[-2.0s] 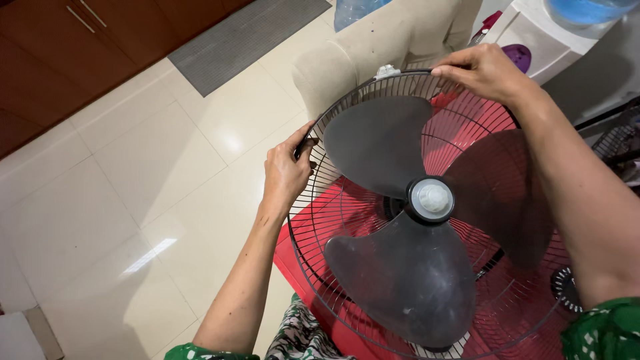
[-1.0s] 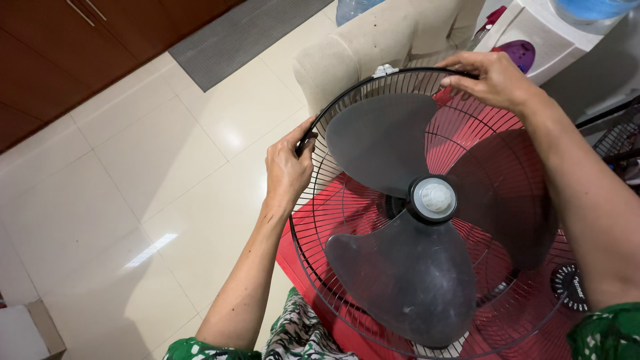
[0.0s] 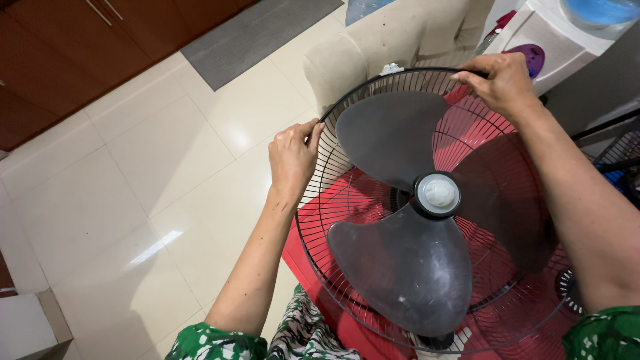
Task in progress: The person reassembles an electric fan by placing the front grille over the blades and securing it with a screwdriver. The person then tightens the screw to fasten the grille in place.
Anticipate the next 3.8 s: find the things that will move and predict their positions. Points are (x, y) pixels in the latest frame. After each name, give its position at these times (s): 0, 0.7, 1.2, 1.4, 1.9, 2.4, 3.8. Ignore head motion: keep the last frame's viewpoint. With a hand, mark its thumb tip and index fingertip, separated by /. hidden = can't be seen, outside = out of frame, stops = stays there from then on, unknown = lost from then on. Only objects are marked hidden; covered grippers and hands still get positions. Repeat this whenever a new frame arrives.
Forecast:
black fan rim ring: (422, 192) (427, 201) (433, 205) (435, 208) (435, 199) (438, 194) (438, 189)
left hand: (322, 123)/(317, 123) (314, 158)/(304, 165) (302, 184)/(298, 187) (302, 180)/(297, 195) (312, 222)/(300, 218) (333, 245)/(314, 236) (331, 275)/(319, 242)
right hand: (455, 76)/(461, 74) (449, 79)/(459, 72) (457, 79)/(467, 75) (459, 79)/(467, 74) (465, 76)/(474, 71) (481, 71)/(479, 71) (493, 73)/(489, 75)

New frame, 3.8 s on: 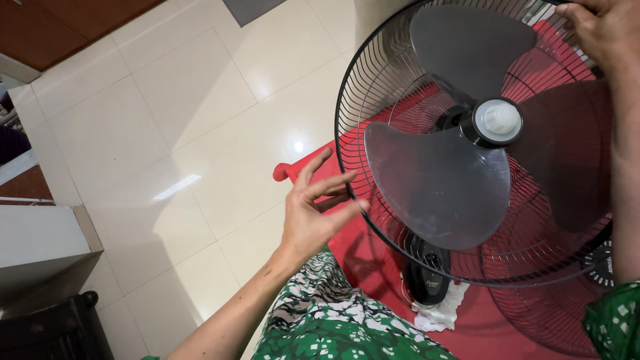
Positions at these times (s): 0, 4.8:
black fan rim ring: (484, 138) (496, 131)
left hand: (362, 205)/(353, 173) (459, 281)/(463, 262)

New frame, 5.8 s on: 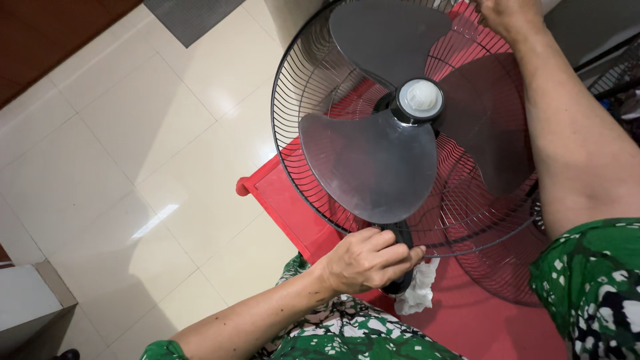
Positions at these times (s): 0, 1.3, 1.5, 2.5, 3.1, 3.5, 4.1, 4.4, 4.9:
black fan rim ring: (408, 118) (408, 122) (409, 122) (397, 123) (393, 122) (394, 120) (391, 120) stops
left hand: (403, 262)/(420, 248) (274, 94)/(271, 99) (276, 91)/(271, 97) (272, 74)/(261, 64) (285, 61)/(270, 61) (283, 53)/(286, 22) (328, 15)/(317, 5) (330, 14)/(331, 6) (325, 14)/(325, 9)
right hand: outside/(484, 6) (462, 0)/outside outside outside outside outside outside outside (473, 27)/(473, 13)

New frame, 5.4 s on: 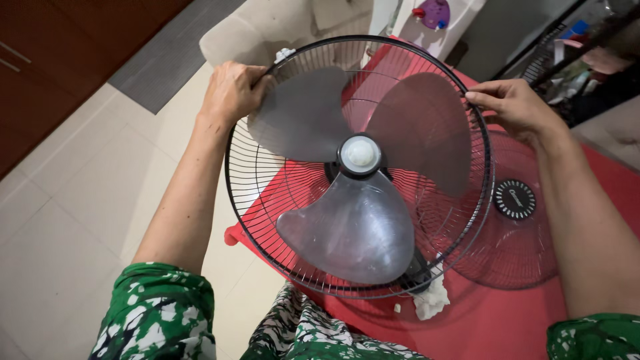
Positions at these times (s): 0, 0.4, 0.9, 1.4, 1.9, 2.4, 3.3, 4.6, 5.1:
right hand: (472, 96)/(465, 95) (464, 101)/(472, 96) (471, 107)/(471, 108) (473, 119)/(481, 116) (479, 177)/(492, 158) (468, 197)/(481, 174) (433, 252)/(452, 228) (376, 293)/(373, 283) (359, 291)/(353, 277)

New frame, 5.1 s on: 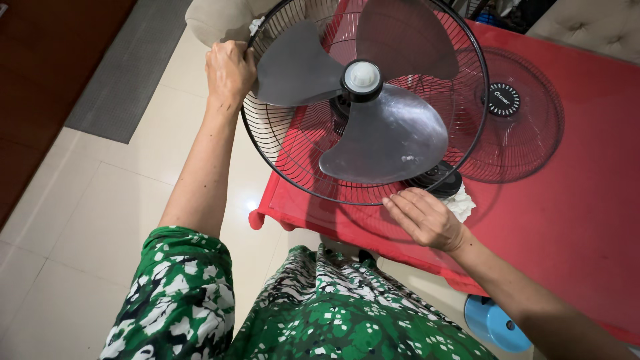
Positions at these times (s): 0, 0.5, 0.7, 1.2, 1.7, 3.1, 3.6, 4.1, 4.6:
black fan rim ring: (364, 92) (363, 90) (364, 90) (365, 92) (368, 92) (328, 126) (325, 128) (330, 128) (336, 124)
left hand: (250, 49)/(246, 52) (250, 49)/(247, 53) (251, 49)/(247, 54) (250, 56)/(247, 57) (249, 52)/(246, 56) (236, 59)/(228, 60) (233, 63)/(221, 75) (237, 62)/(224, 76) (243, 60)/(229, 71)
right hand: (398, 211)/(389, 198) (391, 206)/(389, 195) (401, 208)/(389, 195) (387, 211)/(385, 198) (479, 96)/(500, 84) (558, 124)/(544, 154) (542, 125)/(533, 152) (542, 125)/(538, 147) (496, 122)/(541, 103)

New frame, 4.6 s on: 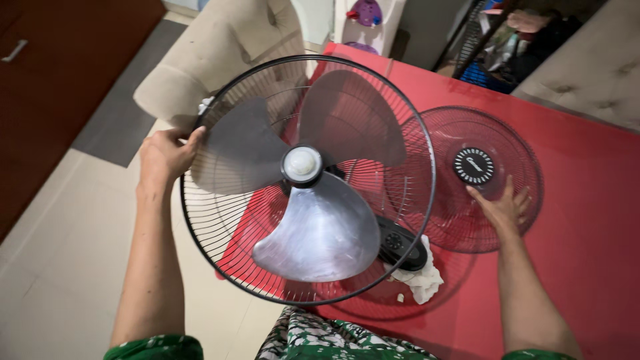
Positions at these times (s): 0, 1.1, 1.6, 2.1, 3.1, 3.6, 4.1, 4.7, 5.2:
front wire fan grille with Cosmos badge: (473, 166) (479, 167) (470, 158) (468, 154) (497, 155) outside outside (315, 146) (309, 142)
left hand: (201, 131)/(190, 138) (395, 335)/(390, 289) (499, 306)/(491, 263) (433, 158)/(388, 154) (438, 148)/(401, 149) (634, 173)/(545, 128) (416, 266)/(322, 211) (256, 291)/(203, 262) (254, 264)/(189, 255)
right hand: (467, 192)/(513, 175) (491, 209)/(539, 206) (507, 217)/(541, 221) (531, 195)/(545, 204) (545, 189)/(565, 192) outside outside (403, 47)/(407, 17) (396, 56)/(398, 25)

